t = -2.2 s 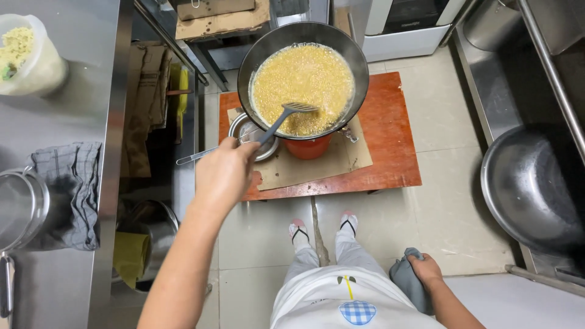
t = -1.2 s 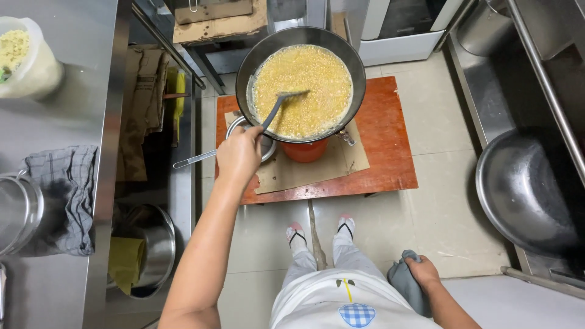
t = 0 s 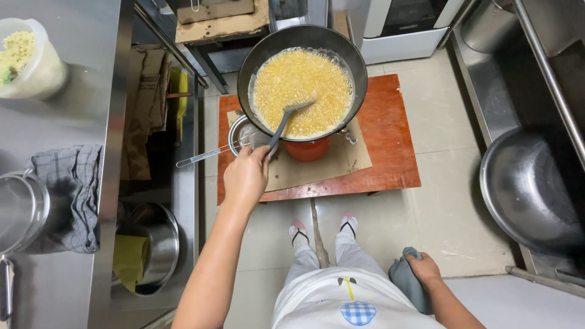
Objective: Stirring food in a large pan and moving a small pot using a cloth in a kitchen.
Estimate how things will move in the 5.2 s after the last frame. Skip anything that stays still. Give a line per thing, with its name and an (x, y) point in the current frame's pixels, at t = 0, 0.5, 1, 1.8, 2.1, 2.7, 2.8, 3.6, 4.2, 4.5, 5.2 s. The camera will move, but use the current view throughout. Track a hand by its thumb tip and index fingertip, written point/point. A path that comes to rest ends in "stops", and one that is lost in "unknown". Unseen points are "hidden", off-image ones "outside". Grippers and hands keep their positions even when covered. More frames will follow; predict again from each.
dark grey slotted spatula: (282, 126) (290, 124) (299, 129) (312, 102) (329, 105) (366, 113) (366, 111) (315, 90) (320, 116) (343, 121) (334, 93)
plain blue-grey cloth: (409, 281) (337, 228) (312, 220) (325, 215) (298, 213) (255, 228) (256, 228) (256, 209) (259, 216) (261, 217) (258, 224)
left hand: (267, 157)/(268, 148) (287, 176)/(286, 166) (304, 184)/(295, 169) (318, 197)/(298, 170) (288, 197)/(268, 174) (237, 216)/(219, 199) (237, 215)/(220, 200) (239, 196)/(213, 177) (243, 201)/(218, 183) (245, 202)/(220, 183) (242, 210)/(218, 193)
right hand: (406, 253)/(415, 255) (336, 202)/(336, 193) (303, 172)/(296, 171) (312, 146)/(311, 138) (359, 135)/(353, 125) (407, 126)/(396, 115) (401, 123)/(389, 113) (336, 107)/(330, 99) (350, 131)/(342, 124) (380, 135)/(372, 127) (358, 109)/(353, 103)

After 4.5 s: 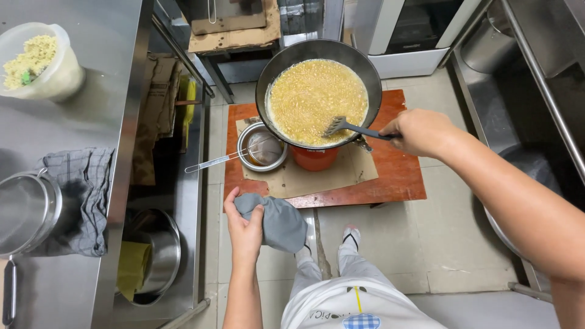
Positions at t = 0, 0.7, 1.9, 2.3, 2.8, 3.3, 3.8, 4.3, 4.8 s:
dark grey slotted spatula: (359, 130) (349, 103) (354, 125) (367, 119) (337, 97) (327, 111) (357, 128) (359, 120) (334, 104)
plain blue-grey cloth: (276, 222) (272, 229) (275, 231) (276, 231) (273, 234) (274, 235) (276, 235) (279, 233) (287, 218)
left hand: (261, 206)/(236, 187) (257, 214)/(233, 197) (261, 218)/(238, 201) (262, 217)/(239, 200) (257, 218)/(235, 202) (258, 219)/(235, 203) (260, 221)/(239, 205) (263, 219)/(243, 203) (275, 201)/(254, 182)
right hand: (395, 143)/(387, 136) (372, 119)/(367, 113) (387, 142)/(380, 136) (397, 137)/(392, 130) (358, 114)/(353, 111) (351, 125)/(344, 122) (391, 143)/(384, 138) (389, 140)/(383, 132) (357, 121)/(352, 116)

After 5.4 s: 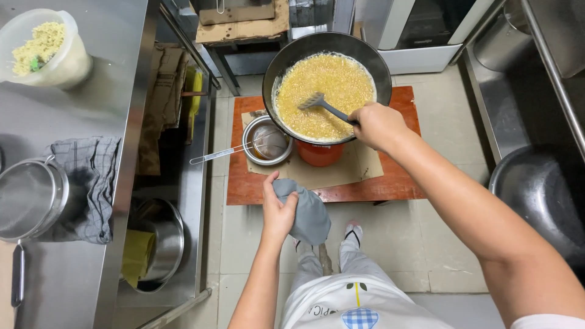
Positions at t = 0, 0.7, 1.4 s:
dark grey slotted spatula: (333, 110) (375, 125) (346, 96)
plain blue-grey cloth: (306, 212) (302, 222) (293, 228)
left hand: (295, 194)/(277, 172) (291, 205)/(273, 183) (279, 209)/(263, 192)
right hand: (358, 128)/(352, 124) (409, 144)/(402, 136) (369, 112)/(361, 105)

